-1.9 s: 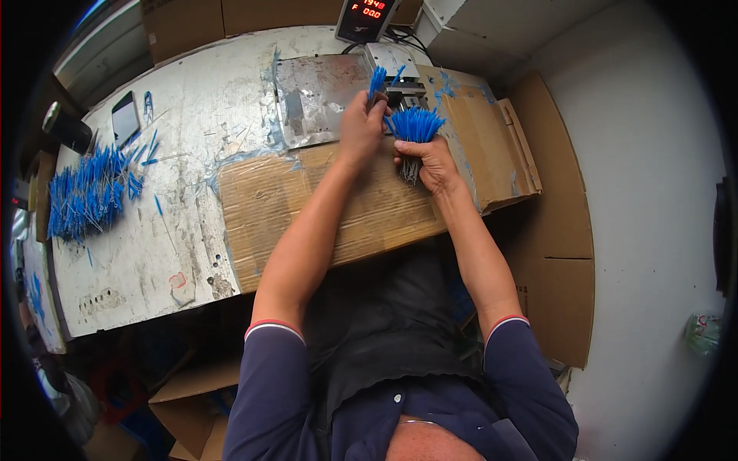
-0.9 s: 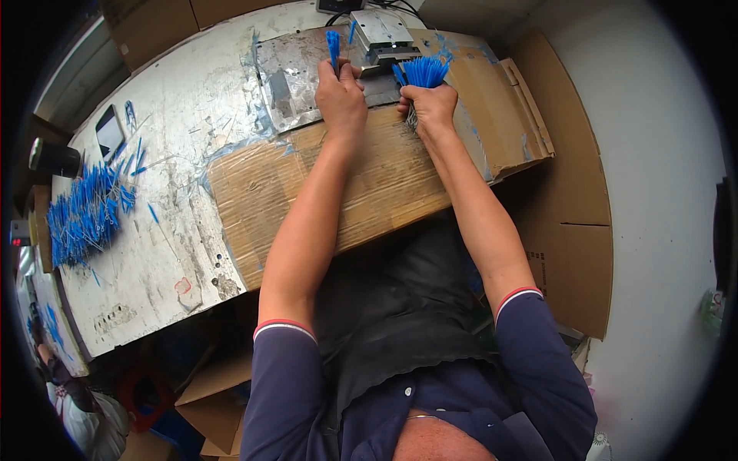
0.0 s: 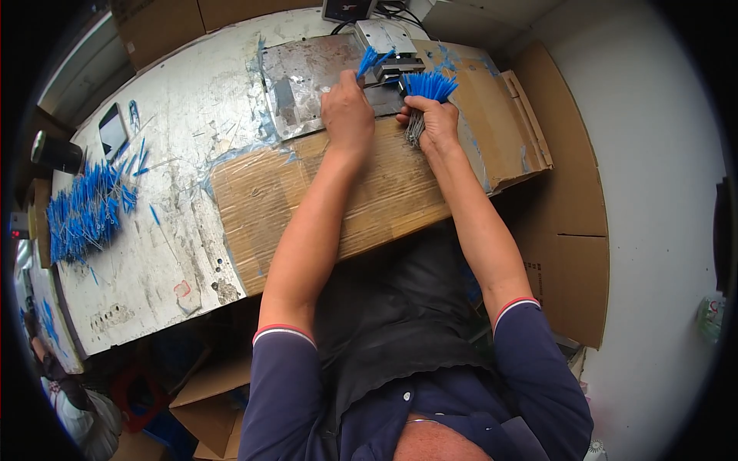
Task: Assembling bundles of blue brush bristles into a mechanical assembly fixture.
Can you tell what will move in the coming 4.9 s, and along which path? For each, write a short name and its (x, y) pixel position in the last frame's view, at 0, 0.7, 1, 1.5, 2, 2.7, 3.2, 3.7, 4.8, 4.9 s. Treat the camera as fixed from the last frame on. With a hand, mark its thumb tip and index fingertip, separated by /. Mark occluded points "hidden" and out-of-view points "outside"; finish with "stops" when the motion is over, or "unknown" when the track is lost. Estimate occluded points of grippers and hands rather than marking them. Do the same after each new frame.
large bundle of blue-tipped wire brushes: (427, 93) (432, 96) (427, 91) (427, 92) (423, 94) (410, 105) (409, 104) (413, 109) (424, 110) (427, 112)
small bunch of blue-tipped wire brushes: (366, 63) (382, 75) (356, 60) (372, 65) (385, 71) (366, 65) (358, 63) (347, 64) (356, 64) (358, 64)
left hand: (358, 79)/(353, 78) (362, 94)/(365, 85) (349, 82)/(348, 79) (362, 80)/(359, 78) (382, 83)/(377, 88) (373, 79)/(376, 81) (372, 77)/(375, 81) (366, 74)/(368, 71) (371, 78)/(374, 78) (372, 81)/(375, 81)
right hand: (408, 97)/(411, 98) (408, 102)/(414, 105) (404, 96)/(409, 100) (405, 90)/(409, 92) (394, 92)/(406, 90) (378, 105)/(386, 91) (379, 106)/(384, 95) (386, 112)/(392, 107) (401, 112)/(408, 111) (403, 112)/(409, 110)

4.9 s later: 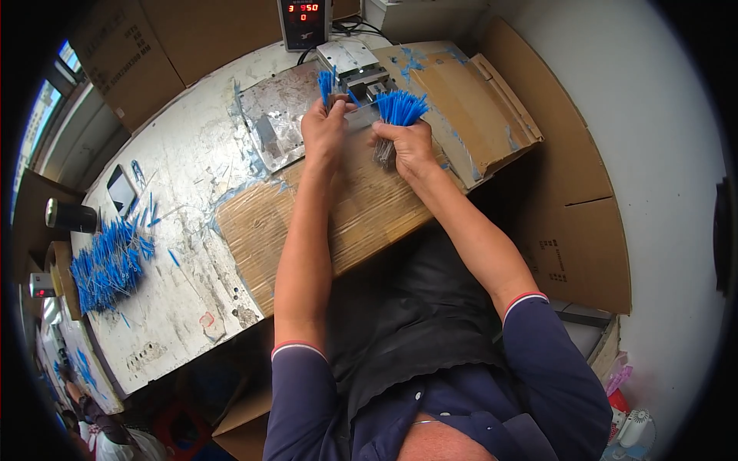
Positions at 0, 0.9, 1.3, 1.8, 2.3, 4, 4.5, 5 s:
large bundle of blue-tipped wire brushes: (399, 116) (393, 112) (396, 116) (385, 118) (383, 117) (400, 96) (411, 99) (409, 99)
small bunch of blue-tipped wire brushes: (326, 88) (338, 93) (302, 91) (338, 90) (348, 94) (351, 99) (350, 98) (346, 107)
left hand: (342, 100)/(346, 99) (351, 102)/(357, 101) (319, 95)/(326, 94) (353, 99)/(357, 100) (361, 101)/(364, 104) (345, 114)/(338, 110) (339, 115)/(334, 108) (353, 118)/(345, 121)
right hand: (376, 123)/(382, 119) (374, 120)/(377, 113) (373, 124)/(380, 119) (363, 132)/(366, 126) (365, 133)/(369, 123) (377, 102)/(382, 104) (388, 99)/(390, 101) (390, 97)/(389, 98)

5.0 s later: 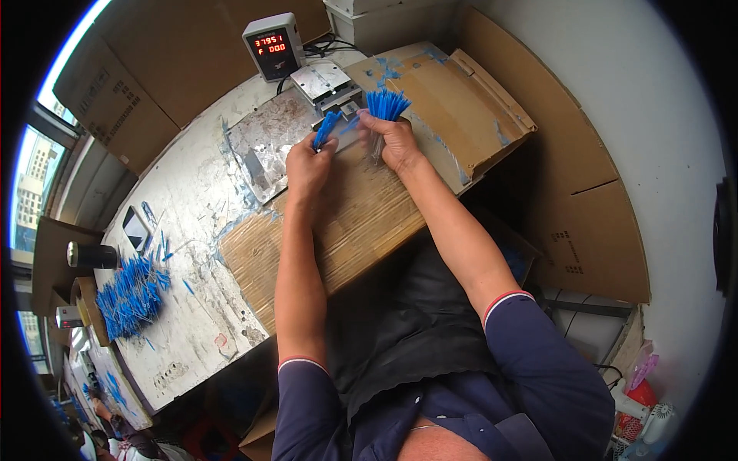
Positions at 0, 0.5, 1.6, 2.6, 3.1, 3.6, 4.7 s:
large bundle of blue-tipped wire brushes: (384, 112) (388, 113) (381, 115) (358, 133) (369, 110) (369, 109) (374, 118)
small bunch of blue-tipped wire brushes: (325, 130) (345, 132) (345, 125) (312, 118) (278, 126) (274, 127) (328, 119)
left hand: (332, 140)/(327, 143) (348, 143)/(347, 140) (355, 141)/(358, 139) (335, 131)/(327, 123) (291, 123)/(300, 124) (286, 128)/(295, 129) (321, 138)/(319, 129)
right hand: (364, 114)/(364, 114) (367, 117)/(366, 118) (360, 122)/(361, 123) (341, 149)/(345, 141) (353, 128)/(357, 128) stops

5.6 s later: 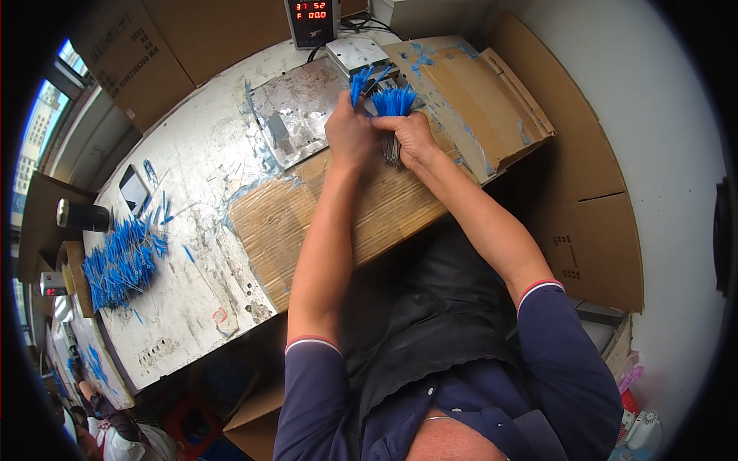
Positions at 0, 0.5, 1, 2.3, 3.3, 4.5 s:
large bundle of blue-tipped wire brushes: (393, 108) (436, 102) (408, 101) (416, 100) (411, 103) (404, 93)
small bunch of blue-tipped wire brushes: (359, 86) (328, 86) (327, 86) (355, 90) (338, 89) (321, 89)
left hand: (361, 99)/(359, 96) (330, 93)/(330, 91) (336, 94)/(334, 95) (350, 107)/(346, 105) (352, 95)/(350, 92) (335, 96)/(336, 96)
right hand: (375, 117)/(378, 110) (414, 97)/(416, 103) (386, 118)/(392, 113) (395, 108)/(400, 105) (390, 106)/(390, 108) (386, 108)/(391, 106)

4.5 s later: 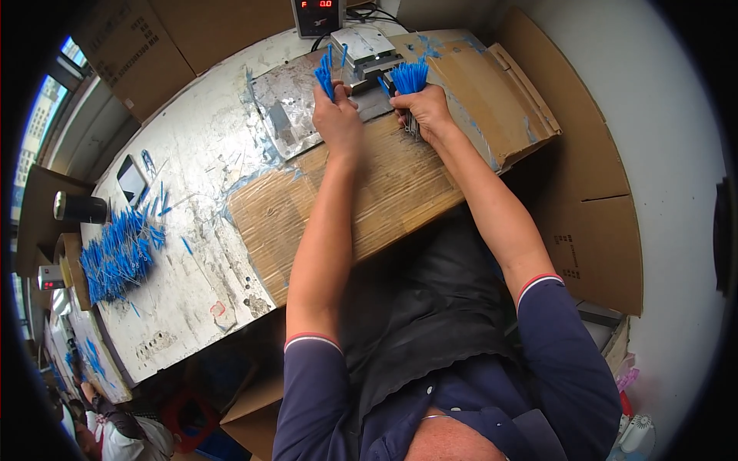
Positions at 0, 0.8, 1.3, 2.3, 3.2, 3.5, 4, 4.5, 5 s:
small bunch of blue-tipped wire brushes: (325, 78) (361, 80) (366, 81) (351, 78) (365, 80) (343, 73) (341, 75) (364, 77) (370, 83)
left hand: (339, 86)/(340, 86) (356, 97)/(351, 93) (359, 98)/(355, 93) (349, 91)/(344, 90) (355, 99)/(352, 93) (344, 88)/(339, 86) (343, 86)/(337, 87) (358, 96)/(351, 91) (358, 99)/(355, 94)
right hand: (391, 100)/(396, 98) (398, 93)/(400, 94) (396, 101)/(400, 93) (400, 87)/(403, 87) (395, 96)/(397, 94) (389, 99)/(394, 100) (387, 92)/(393, 92) (387, 81)/(392, 85) (397, 96)/(403, 96)

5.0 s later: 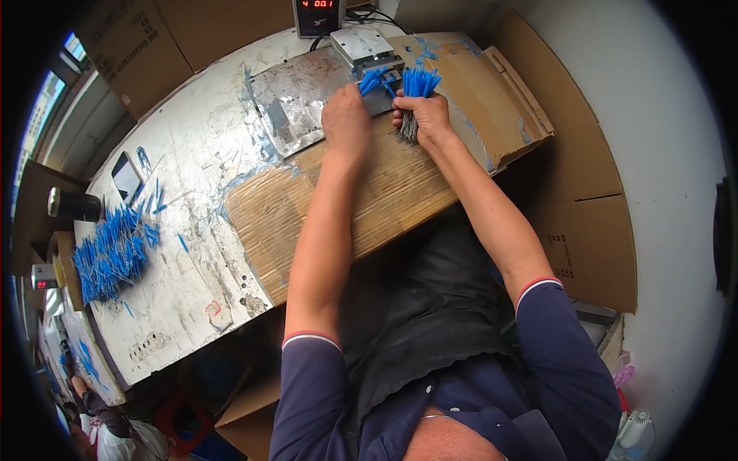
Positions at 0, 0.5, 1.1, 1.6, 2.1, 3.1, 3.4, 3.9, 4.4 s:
large bundle of blue-tipped wire brushes: (417, 90) (407, 80) (412, 83) (409, 87) (402, 77) (411, 87) (408, 87) (401, 81) (408, 82)
small bunch of blue-tipped wire brushes: (369, 83) (344, 74) (361, 78) (366, 81) (347, 73) (364, 80) (357, 78) (351, 73) (360, 76)
left hand: (356, 98)/(354, 93) (339, 92)/(335, 90) (351, 97)/(347, 92) (352, 98)/(351, 93) (338, 96)/(336, 91) (351, 97)/(349, 93) (347, 98)/(346, 93) (342, 96)/(336, 89) (347, 95)/(343, 87)

